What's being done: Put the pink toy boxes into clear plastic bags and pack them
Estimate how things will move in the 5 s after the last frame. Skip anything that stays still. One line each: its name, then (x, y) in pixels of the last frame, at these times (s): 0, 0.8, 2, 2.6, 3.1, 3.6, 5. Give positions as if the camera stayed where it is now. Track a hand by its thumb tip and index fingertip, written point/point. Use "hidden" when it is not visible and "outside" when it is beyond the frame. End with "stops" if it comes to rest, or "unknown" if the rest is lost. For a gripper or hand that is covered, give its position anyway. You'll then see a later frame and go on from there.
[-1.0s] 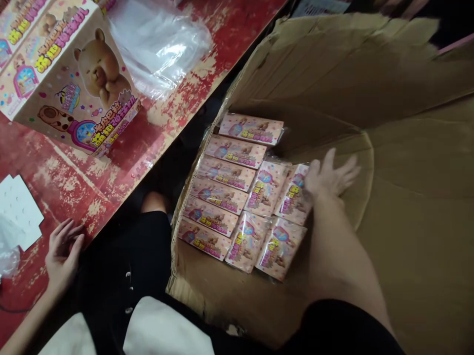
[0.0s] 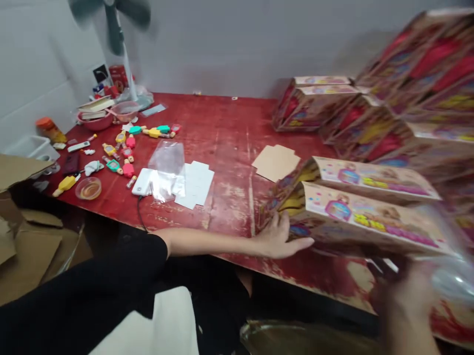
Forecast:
pink toy box with bear print: (359, 225) (257, 212) stops
clear plastic bag: (167, 169) (177, 137) (206, 214) (246, 233) outside (430, 66) (270, 203)
left hand: (321, 244)/(284, 211) (184, 102)/(183, 113) (204, 160)/(199, 166) (206, 180)/(216, 188) (291, 30)/outside (275, 52)/(306, 26) (211, 193)/(206, 200)

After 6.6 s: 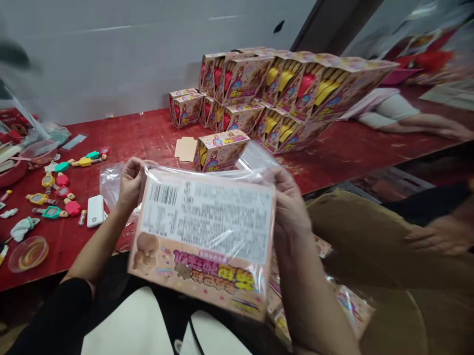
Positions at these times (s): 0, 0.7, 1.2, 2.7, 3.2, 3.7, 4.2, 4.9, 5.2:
pink toy box with bear print: (204, 242) (180, 201) (177, 203) (177, 203) (177, 203) (181, 201) (182, 201) (185, 202) (183, 198)
clear plastic bag: (205, 235) (181, 194) (174, 192) (168, 196) (160, 191) (180, 191) (184, 197) (185, 200) (183, 197)
left hand: (145, 168)/(144, 172) (145, 176)/(139, 173) (138, 173)/(132, 169) (127, 173)/(123, 163) (135, 201)/(126, 191) (176, 214)/(180, 202) (157, 181)/(163, 179) (150, 207)/(148, 213) (124, 199)/(123, 193)
right hand: (263, 183)/(262, 186) (199, 175)/(202, 173) (174, 161)/(170, 160) unknown

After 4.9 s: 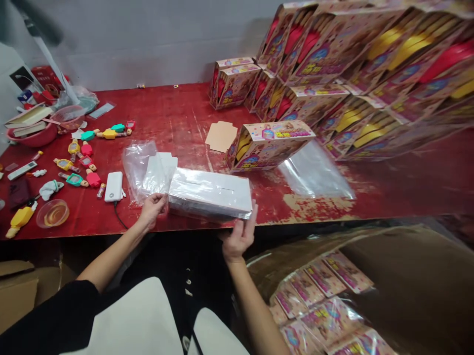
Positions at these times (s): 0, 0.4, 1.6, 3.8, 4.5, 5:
pink toy box with bear print: (210, 195) (208, 191) (248, 248) outside outside outside
clear plastic bag: (210, 193) (209, 189) (248, 248) outside outside outside
left hand: (169, 193)/(165, 198) (143, 181)/(143, 172) (214, 228)/(215, 201) unknown
right hand: (238, 222)/(256, 206) (261, 226)/(286, 208) (337, 301)/(347, 236) outside outside (463, 341)/outside

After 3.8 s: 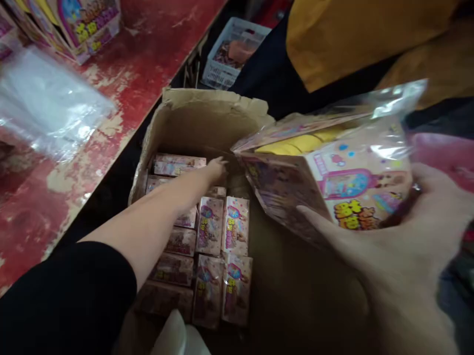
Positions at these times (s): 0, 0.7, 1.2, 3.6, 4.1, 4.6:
pink toy box with bear print: (330, 182) (261, 189) (248, 178) hidden hidden hidden
clear plastic bag: (332, 170) (262, 189) (251, 176) hidden hidden hidden
right hand: (300, 207)/(401, 160) (265, 202)/(265, 169) (241, 189)/(243, 156) outside outside unknown

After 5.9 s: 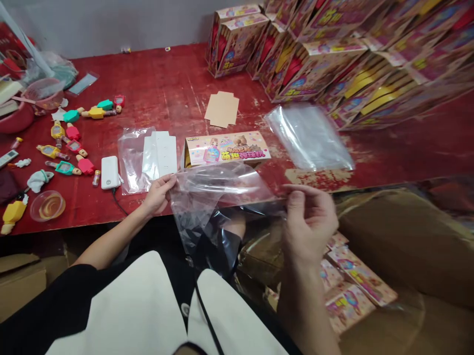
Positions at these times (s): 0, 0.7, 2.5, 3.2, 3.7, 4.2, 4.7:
pink toy box with bear print: (225, 153) (225, 153) (225, 153) (225, 153) (225, 153) (220, 165) (222, 164)
clear plastic bag: (221, 212) (237, 218) outside (222, 150) (218, 152) (223, 150) (224, 153)
left hand: (180, 177)/(180, 179) (198, 183)/(196, 193) outside (180, 159)/(180, 160) (170, 177)/(181, 174) (172, 195)/(179, 189) (181, 178)/(178, 183)
right hand: (295, 193)/(288, 194) (279, 218)/(274, 224) outside (267, 170)/(260, 154) (246, 186)/(256, 166) (235, 202)/(229, 191) (238, 176)/(241, 180)

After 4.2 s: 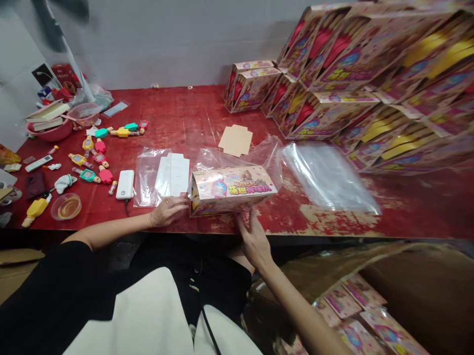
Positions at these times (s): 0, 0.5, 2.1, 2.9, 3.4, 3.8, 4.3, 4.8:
pink toy box with bear print: (233, 189) (235, 189) (272, 241) (212, 210) stops
clear plastic bag: (237, 176) (238, 179) (262, 245) (216, 194) (198, 200) (195, 198) (209, 195) (206, 204)
left hand: (182, 211)/(189, 206) (194, 196)/(190, 200) (204, 138)/(194, 141) (184, 162)/(170, 140) (179, 157)/(169, 133) (179, 164)/(179, 134) (167, 155)/(171, 139) (173, 165)/(175, 149)
right hand: (246, 229)/(240, 217) (251, 203)/(253, 208) (391, 172)/(388, 178) (217, 153)/(223, 135) (177, 163)/(165, 160) (173, 159)/(169, 157) unknown

